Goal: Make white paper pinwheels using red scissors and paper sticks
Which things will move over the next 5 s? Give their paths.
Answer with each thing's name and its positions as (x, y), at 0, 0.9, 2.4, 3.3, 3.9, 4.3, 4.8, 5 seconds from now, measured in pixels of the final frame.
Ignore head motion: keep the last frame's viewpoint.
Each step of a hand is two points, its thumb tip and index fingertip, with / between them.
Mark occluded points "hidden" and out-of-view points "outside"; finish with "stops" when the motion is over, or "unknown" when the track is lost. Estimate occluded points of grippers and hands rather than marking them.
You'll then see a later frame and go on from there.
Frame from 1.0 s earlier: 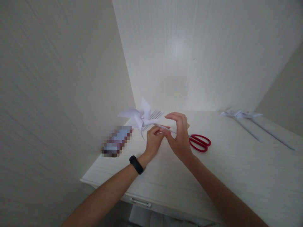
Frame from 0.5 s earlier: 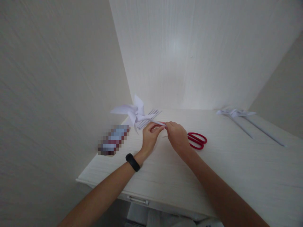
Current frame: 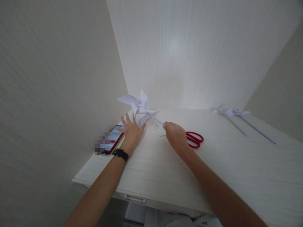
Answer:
white paper pinwheel: (144, 110) (148, 143) (146, 132) (147, 132) (147, 121) (148, 120) stops
right hand: (165, 126)/(165, 129) (170, 124)/(164, 122) (153, 143)/(153, 142) (152, 141)/(153, 140) (157, 129)/(161, 120) (156, 129)/(157, 127) (158, 125)/(158, 126) (159, 124)/(159, 125)

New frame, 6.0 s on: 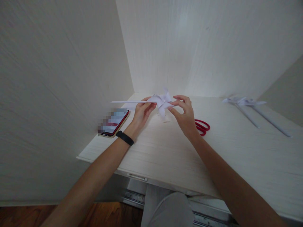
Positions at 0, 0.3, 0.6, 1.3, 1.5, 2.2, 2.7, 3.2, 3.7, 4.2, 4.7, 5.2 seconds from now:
white paper pinwheel: (157, 102) (158, 103) (158, 103) (160, 103) (163, 104) stops
left hand: (153, 100)/(151, 99) (156, 103)/(153, 102) (159, 105)/(157, 103) (160, 104)/(157, 102) (164, 107)/(160, 104) stops
right hand: (168, 107)/(169, 106) (169, 106)/(169, 105) (171, 106)/(171, 104) (165, 108)/(166, 110) (168, 109)/(168, 110) (170, 107)/(170, 107) (170, 109)/(171, 107) (171, 107)/(172, 108) (172, 107)/(172, 108) (172, 107)/(173, 107) (171, 107)/(174, 106) (183, 104)/(182, 103)

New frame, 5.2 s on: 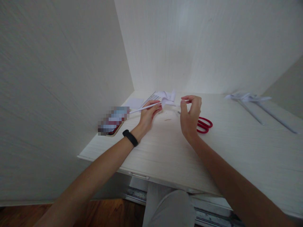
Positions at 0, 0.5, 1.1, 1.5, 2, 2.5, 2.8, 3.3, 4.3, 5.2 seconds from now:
white paper pinwheel: (162, 102) (158, 103) (158, 103) (160, 96) (160, 80) (165, 76) (168, 73) (172, 79) (167, 90) (166, 86)
left hand: (161, 104)/(159, 103) (160, 105)/(159, 104) (160, 106)/(162, 107) (154, 103)/(156, 98) (162, 105)/(164, 110) (164, 103)/(166, 109) (167, 104)/(168, 108) (170, 107)/(164, 110) (165, 106)/(167, 111) (168, 107)/(175, 118)
right hand: (184, 100)/(182, 100) (156, 121)/(148, 118) (144, 133)/(142, 130) (149, 124)/(148, 124) (156, 121)/(154, 122) (159, 119)/(156, 119) (163, 115)/(157, 119) (159, 115)/(165, 115) (158, 125)/(160, 127) (156, 125)/(156, 124)

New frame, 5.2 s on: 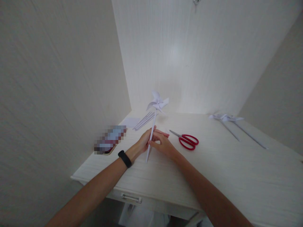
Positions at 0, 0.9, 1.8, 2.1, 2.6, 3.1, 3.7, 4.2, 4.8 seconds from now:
white paper pinwheel: (156, 110) (155, 108) (157, 105) (157, 105) (181, 101) (206, 96) (203, 118) (209, 122) (209, 121)
left hand: (158, 127)/(164, 136) (157, 124)/(163, 135) (157, 126)/(164, 134) (157, 125)/(165, 134) (163, 132)/(165, 132) (167, 142)/(166, 140) stops
right hand: (148, 142)/(148, 142) (149, 141)/(149, 142) (152, 140)/(150, 140) (152, 140)/(151, 140) (166, 130)/(165, 131) (190, 125)/(187, 123) (215, 135)/(214, 135) (218, 136)/(221, 135) (225, 135)/(227, 137)

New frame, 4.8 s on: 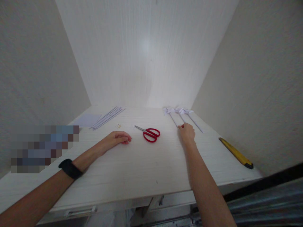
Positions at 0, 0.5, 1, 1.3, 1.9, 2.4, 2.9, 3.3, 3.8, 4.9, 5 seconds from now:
left hand: (130, 138)/(131, 139) (130, 140)/(131, 140) (130, 139)/(131, 140) (130, 139)/(131, 140) (130, 139)/(130, 140) (130, 139)/(131, 140) (130, 140)/(131, 141) (130, 140)/(131, 140) (131, 140)/(132, 141) (91, 115)/(94, 103) (84, 115)/(89, 104)
right hand: (181, 126)/(182, 128) (191, 127)/(193, 127) (205, 129)/(206, 128) (204, 126)/(207, 125) (189, 125)/(190, 126) (176, 127)/(178, 127) (181, 126)/(182, 126) (183, 124)/(186, 125) (180, 121)/(180, 123) (134, 128)/(134, 132) (134, 128)/(134, 132)

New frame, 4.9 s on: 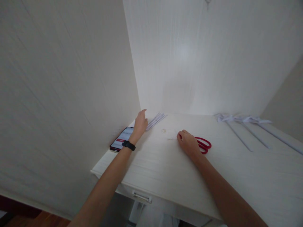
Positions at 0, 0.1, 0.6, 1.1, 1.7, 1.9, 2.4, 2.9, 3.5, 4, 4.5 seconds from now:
left hand: (145, 120)/(147, 111) (141, 120)/(143, 111) (142, 126)/(144, 122) (143, 126)/(144, 126) (145, 127)/(144, 126) (146, 127)/(144, 126) (146, 126)/(144, 127) (145, 126)/(143, 126) (145, 125)/(144, 127) (143, 125)/(142, 126) (142, 123)/(142, 125)

